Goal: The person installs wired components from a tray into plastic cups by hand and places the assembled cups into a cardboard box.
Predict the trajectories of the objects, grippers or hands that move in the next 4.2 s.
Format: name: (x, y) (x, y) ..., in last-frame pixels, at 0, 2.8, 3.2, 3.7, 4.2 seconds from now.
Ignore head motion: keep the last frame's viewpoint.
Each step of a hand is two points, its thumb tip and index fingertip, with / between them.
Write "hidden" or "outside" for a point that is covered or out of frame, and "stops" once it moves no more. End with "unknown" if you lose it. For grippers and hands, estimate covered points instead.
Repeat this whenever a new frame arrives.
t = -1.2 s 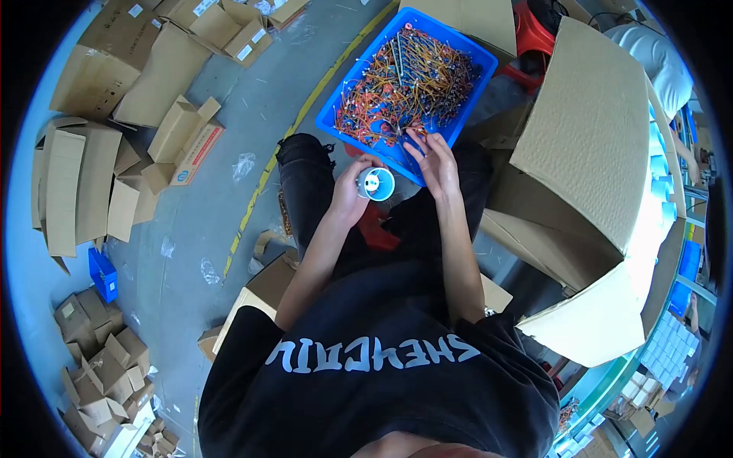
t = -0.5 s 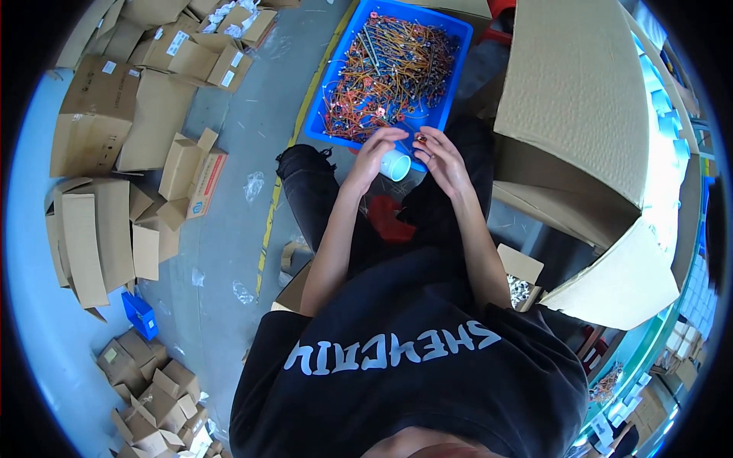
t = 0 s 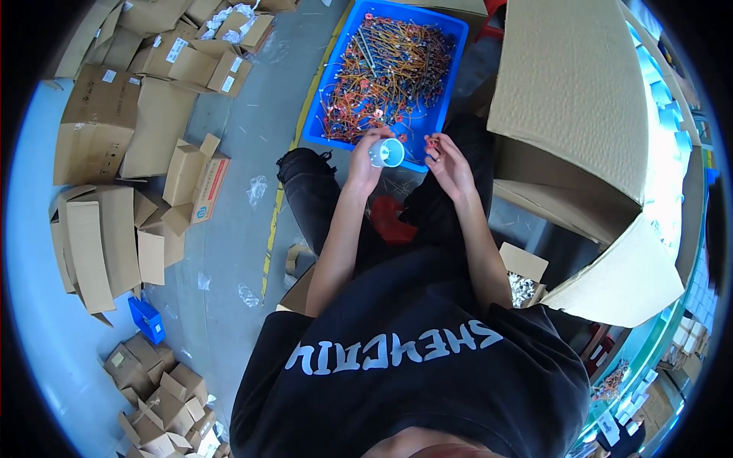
light blue plastic cup: (387, 152) (328, 180) (360, 222) (368, 221) (335, 171)
orange-wired component: (432, 143) hidden (399, 157) (404, 155) (403, 166)
left hand: (379, 138)/(389, 132) (304, 160)/(324, 155) (351, 193)/(374, 187) (363, 192)/(392, 189) (313, 159)/(338, 148)
right hand: (445, 140)/(434, 134) (620, 422)/(648, 432) (398, 170)/(400, 150) (408, 155)/(414, 148) (406, 176)/(412, 159)

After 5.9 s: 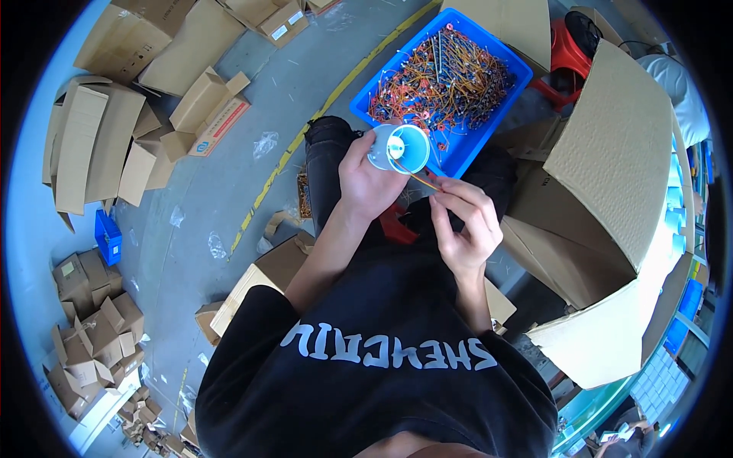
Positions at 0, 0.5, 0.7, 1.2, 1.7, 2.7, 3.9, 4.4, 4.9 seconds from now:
light blue plastic cup: (400, 149) (400, 151) (406, 146) (400, 154) (397, 149) (407, 162) (411, 145) (410, 129) (395, 121)
orange-wired component: (431, 184) (425, 171) (429, 165) (416, 156) (408, 154) (410, 167) (414, 149) (419, 142) (431, 151)
left hand: (357, 131)/(398, 121) (345, 122)/(416, 124) (348, 122)/(420, 120) (370, 121)/(419, 112) (373, 113)/(418, 116) (374, 104)/(440, 124) (403, 145)/(406, 131) (408, 144)/(407, 121) (398, 129)/(392, 106)
right hand: (435, 197)/(444, 193) (415, 180)/(435, 171) (418, 176)/(441, 168) (408, 168)/(432, 156) (403, 168)/(421, 155) (409, 171)/(438, 133) (420, 151)/(448, 133) (415, 151)/(433, 146) (425, 160)/(442, 146)

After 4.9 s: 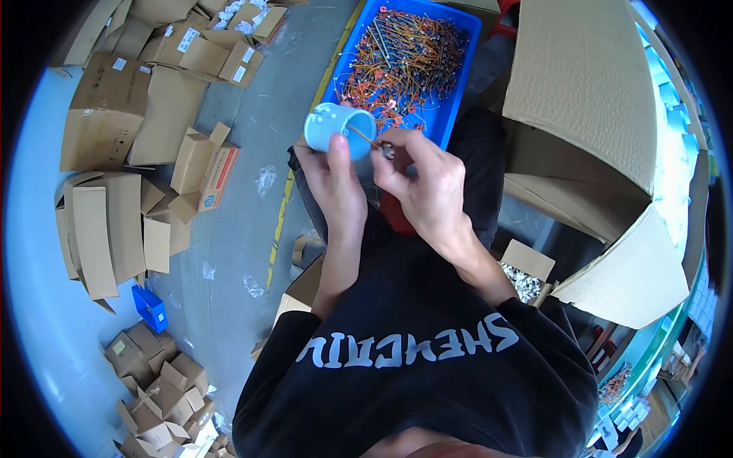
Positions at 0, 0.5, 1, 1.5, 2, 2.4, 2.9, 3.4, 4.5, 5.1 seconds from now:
light blue plastic cup: (339, 131) (361, 137) (362, 136) (383, 136) (386, 132) (387, 135) (376, 140) (381, 141) (382, 141) (382, 147)
orange-wired component: (379, 147) (395, 140) (400, 140) (396, 138) (393, 136) (392, 141) (380, 143) (386, 142) (384, 148) (379, 124)
left hand: (340, 139)/(334, 117) (325, 142)/(349, 110) (329, 142)/(358, 103) (346, 131)/(382, 101) (344, 128)/(386, 100) (342, 132)/(386, 101) (333, 135)/(384, 107) (330, 136)/(390, 103) (397, 151)/(368, 121) (360, 135)/(375, 130)
right hand: (377, 157)/(387, 138) (393, 160)/(404, 131) (401, 158)/(411, 134) (396, 153)/(398, 138) (396, 152)/(402, 134) (397, 153)/(405, 137) (386, 159)/(395, 139) (387, 158)/(399, 141) (390, 150)/(394, 119) (379, 165)/(391, 125)

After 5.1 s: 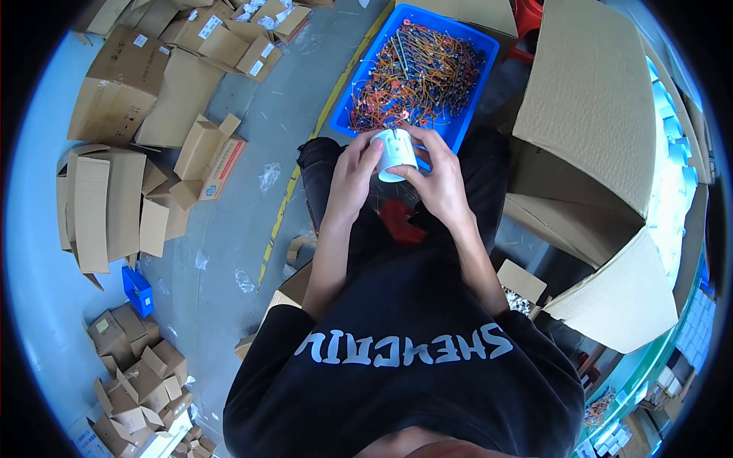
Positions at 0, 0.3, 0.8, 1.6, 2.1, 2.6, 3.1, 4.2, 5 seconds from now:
light blue plastic cup: (394, 155) (389, 168) (396, 161) (621, 349) (656, 315) (662, 306) hidden hidden hidden
orange-wired component: (394, 132) (382, 142) (382, 130) hidden hidden hidden hidden hidden hidden
left hand: (374, 141)/(389, 138) (375, 138)/(388, 142) (386, 146)/(387, 141) (538, 379)/(568, 346) (334, 132)/(335, 125) (286, 175)/(283, 166) (326, 166)/(327, 168) unknown
right hand: (390, 171)/(406, 135) (394, 179)/(400, 143) (398, 178)/(406, 145) (609, 352)/(637, 360) (657, 309)/(656, 322) (660, 301)/(665, 305) (666, 325)/(667, 323) unknown

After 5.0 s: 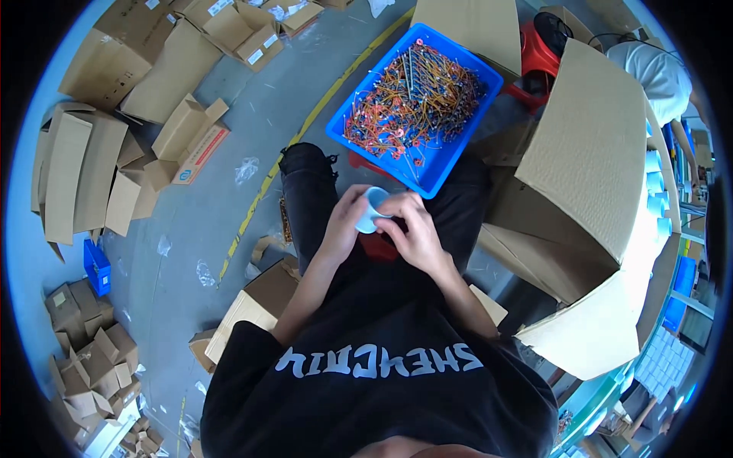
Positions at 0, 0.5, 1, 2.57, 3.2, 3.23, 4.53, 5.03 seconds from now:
light blue plastic cup: (372, 211) (335, 171) (339, 177) (348, 172) (357, 174) stops
orange-wired component: hidden (415, 149) (399, 194) (388, 190) (379, 208) (382, 207) (381, 190) (381, 184)
left hand: (370, 202)/(374, 190) (307, 166)/(324, 150) (312, 163)/(333, 146) (317, 167)/(331, 137) (332, 170)/(348, 139) (332, 170)/(352, 139) (328, 160)/(355, 141) (331, 156)/(366, 139)
right hand: (384, 217)/(390, 205) (419, 159)/(418, 152) (391, 205)/(405, 191) (388, 199)/(394, 199) (369, 208)/(378, 204) (369, 207)/(379, 202) (380, 204)/(385, 186) (380, 195)/(387, 186)

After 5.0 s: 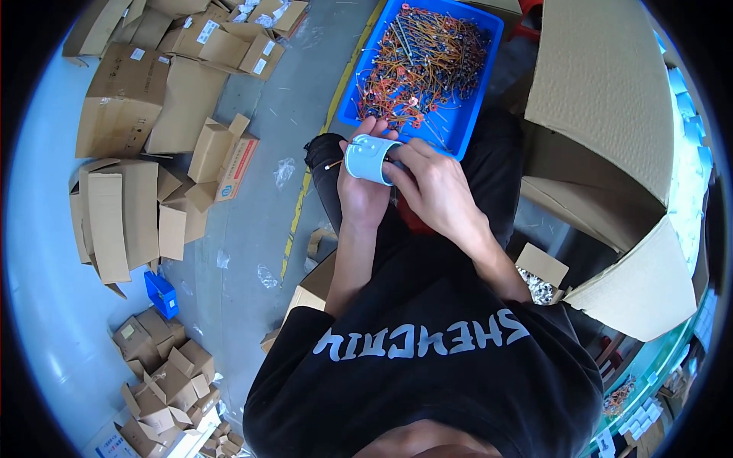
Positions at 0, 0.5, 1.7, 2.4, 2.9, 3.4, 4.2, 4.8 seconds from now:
light blue plastic cup: (371, 159) (372, 163) (359, 172) (393, 146) (391, 144) (434, 144) (476, 162) (482, 162)
orange-wired component: (387, 160) (380, 167) (377, 170) (397, 151) (402, 143) (404, 138) (444, 149) (451, 147)
left hand: (336, 145)/(367, 119) (338, 146)/(367, 124) (322, 145)/(354, 150) (355, 133)/(378, 127) (399, 150)/(379, 133) outside outside (357, 453)/(368, 436)
right hand: (389, 172)/(395, 161) (385, 178)/(394, 165) (377, 181)/(392, 175) (392, 162)/(402, 124) (399, 148)/(399, 127) (443, 141)/(436, 134) (487, 163)/(472, 151) (494, 164)/(479, 151)

